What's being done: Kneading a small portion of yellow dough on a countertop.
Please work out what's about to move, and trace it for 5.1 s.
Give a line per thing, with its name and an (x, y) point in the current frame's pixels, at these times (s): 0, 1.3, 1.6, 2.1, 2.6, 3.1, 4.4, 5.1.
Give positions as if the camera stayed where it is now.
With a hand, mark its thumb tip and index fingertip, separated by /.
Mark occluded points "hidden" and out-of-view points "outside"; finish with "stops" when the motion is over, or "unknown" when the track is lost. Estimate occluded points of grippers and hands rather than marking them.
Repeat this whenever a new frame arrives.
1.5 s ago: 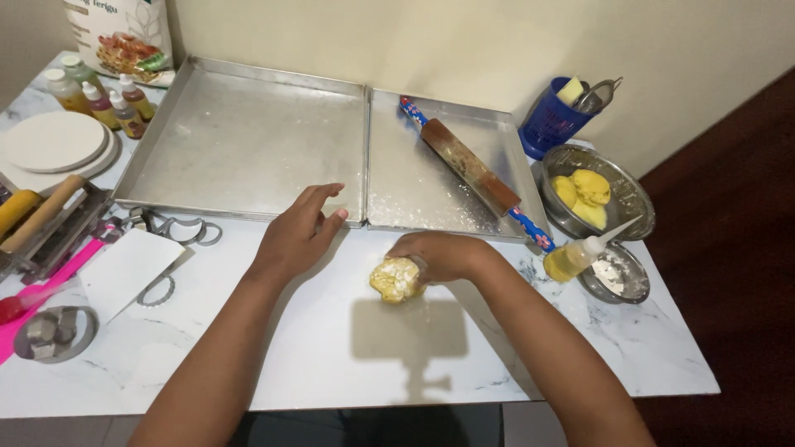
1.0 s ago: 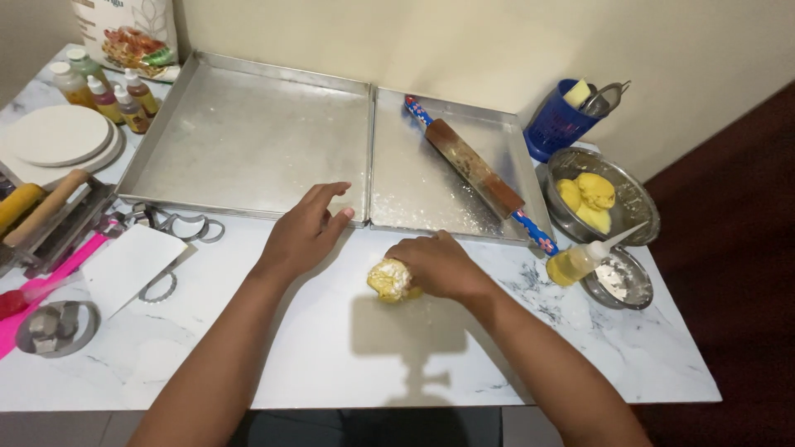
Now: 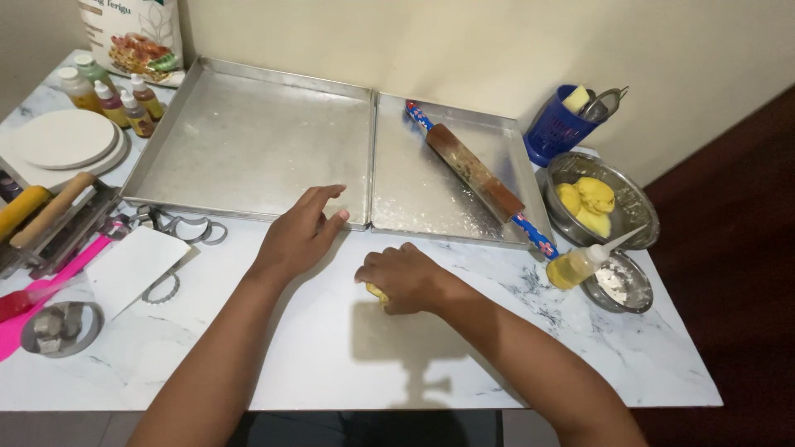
small lump of yellow dough: (379, 292) (403, 285) (392, 283) (401, 282) (391, 287) (385, 287) (383, 292) (398, 278)
right hand: (390, 311)/(361, 281) (425, 287)/(410, 273) (413, 278)/(404, 280) (426, 277)/(406, 265) (417, 296)/(386, 273) (411, 284)/(397, 273) (398, 311)/(394, 271) (413, 281)/(398, 258)

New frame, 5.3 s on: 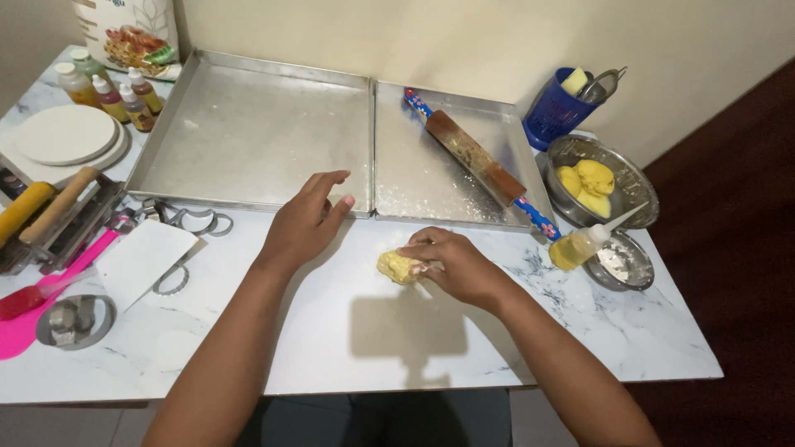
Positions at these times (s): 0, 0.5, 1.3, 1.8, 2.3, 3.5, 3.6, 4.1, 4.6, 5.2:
small lump of yellow dough: (399, 266) (396, 266) (391, 262) (392, 260) (409, 260) (430, 285) (425, 284) (419, 273) (431, 293) (418, 288)
right hand: (417, 272)/(399, 251) (414, 262)/(397, 251) (411, 256)/(401, 251) (405, 259)/(382, 235) (417, 267)/(392, 255) (439, 285)/(427, 267) (438, 281)/(427, 267) (431, 263)/(426, 254) (449, 285)/(418, 263) (434, 311)/(412, 281)

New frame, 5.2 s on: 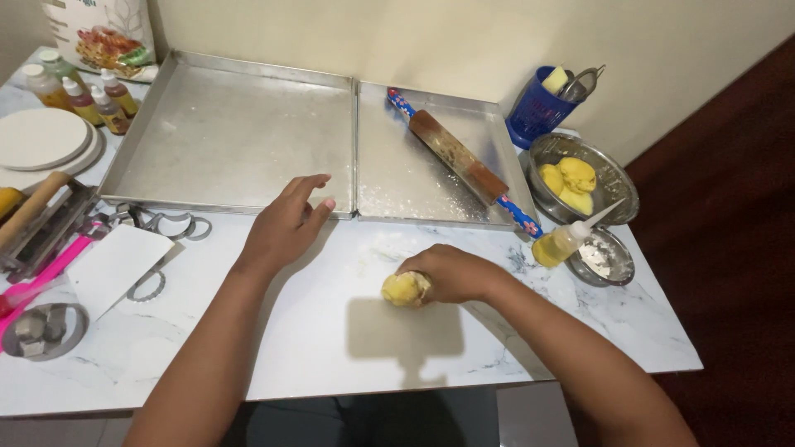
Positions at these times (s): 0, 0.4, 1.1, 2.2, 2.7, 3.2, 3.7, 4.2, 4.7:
small lump of yellow dough: (405, 288) (394, 275) (440, 242) (356, 245) (400, 264) (403, 261) (411, 250) (399, 270) (396, 275)
right hand: (421, 311)/(399, 281) (402, 291)/(391, 269) (445, 256)/(444, 234) (372, 247)/(357, 240) (409, 278)/(396, 265) (409, 277)/(411, 259) (423, 261)/(416, 243) (422, 269)/(399, 240) (417, 292)/(398, 260)

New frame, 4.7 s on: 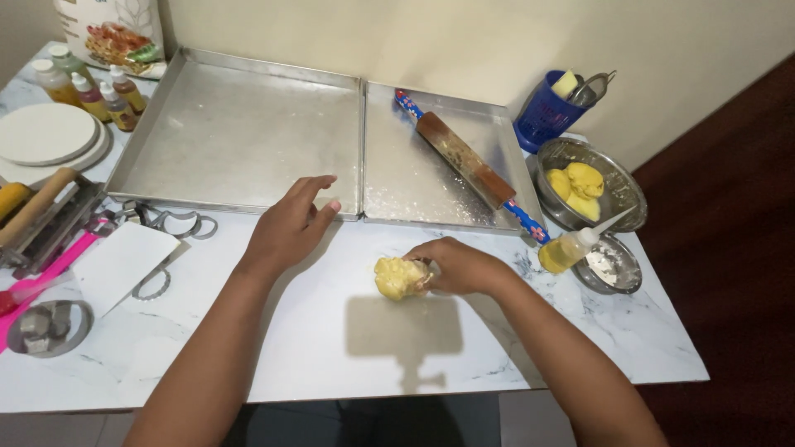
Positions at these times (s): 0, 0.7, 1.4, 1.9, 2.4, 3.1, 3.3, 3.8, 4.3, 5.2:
small lump of yellow dough: (400, 277) (383, 266) (385, 261) (395, 255) (401, 256) (388, 264) (387, 263) (386, 260) (396, 265) (391, 271)
right hand: (421, 294)/(403, 262) (402, 265)/(393, 254) (405, 267)/(389, 224) (403, 273)/(377, 246) (411, 270)/(393, 231) (395, 259)/(379, 251) (394, 258)/(383, 251) (395, 256)/(387, 244) (419, 262)/(387, 239) (408, 284)/(393, 264)

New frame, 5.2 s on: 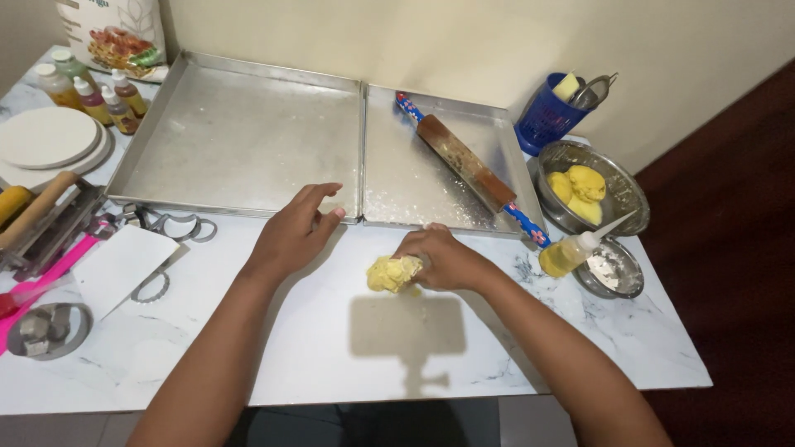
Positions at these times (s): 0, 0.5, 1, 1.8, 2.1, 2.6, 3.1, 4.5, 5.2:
small lump of yellow dough: (393, 273) (386, 271) (394, 270) (414, 263) (431, 262) (431, 270) (418, 270) (420, 276) (418, 277)
right hand: (410, 286)/(395, 266) (408, 280)/(396, 259) (412, 285)/(382, 242) (420, 284)/(399, 258) (444, 272)/(429, 243) (443, 274)/(430, 254) (433, 265)/(427, 256) (435, 290)/(410, 264) (440, 282)/(427, 268)

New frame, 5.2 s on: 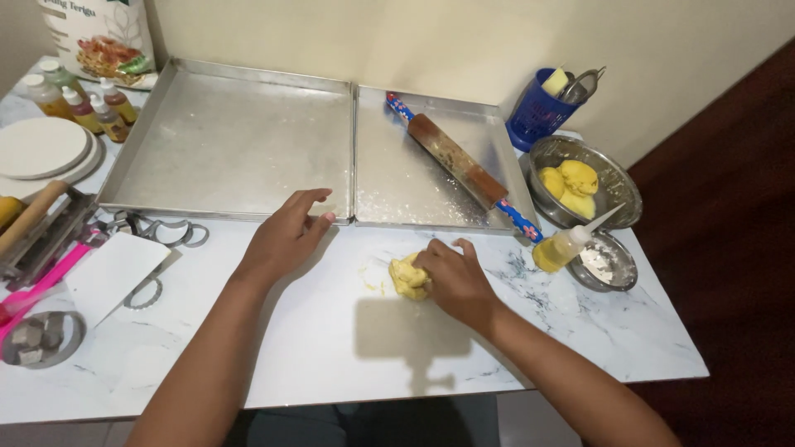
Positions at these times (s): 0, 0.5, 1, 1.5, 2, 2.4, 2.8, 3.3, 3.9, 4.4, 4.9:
small lump of yellow dough: (410, 277) (418, 286) (387, 284) (353, 266) (373, 275) (368, 281) (360, 275) (355, 273) (367, 284) (364, 287) (357, 289)
right hand: (432, 282)/(418, 268) (438, 286)/(411, 255) (397, 304)/(384, 275) (365, 276)/(362, 269) (398, 295)/(385, 260) (372, 304)/(382, 264) (374, 295)/(369, 260) (379, 283)/(359, 253) (388, 296)/(369, 265) (379, 293)/(350, 270) (383, 283)/(353, 277)

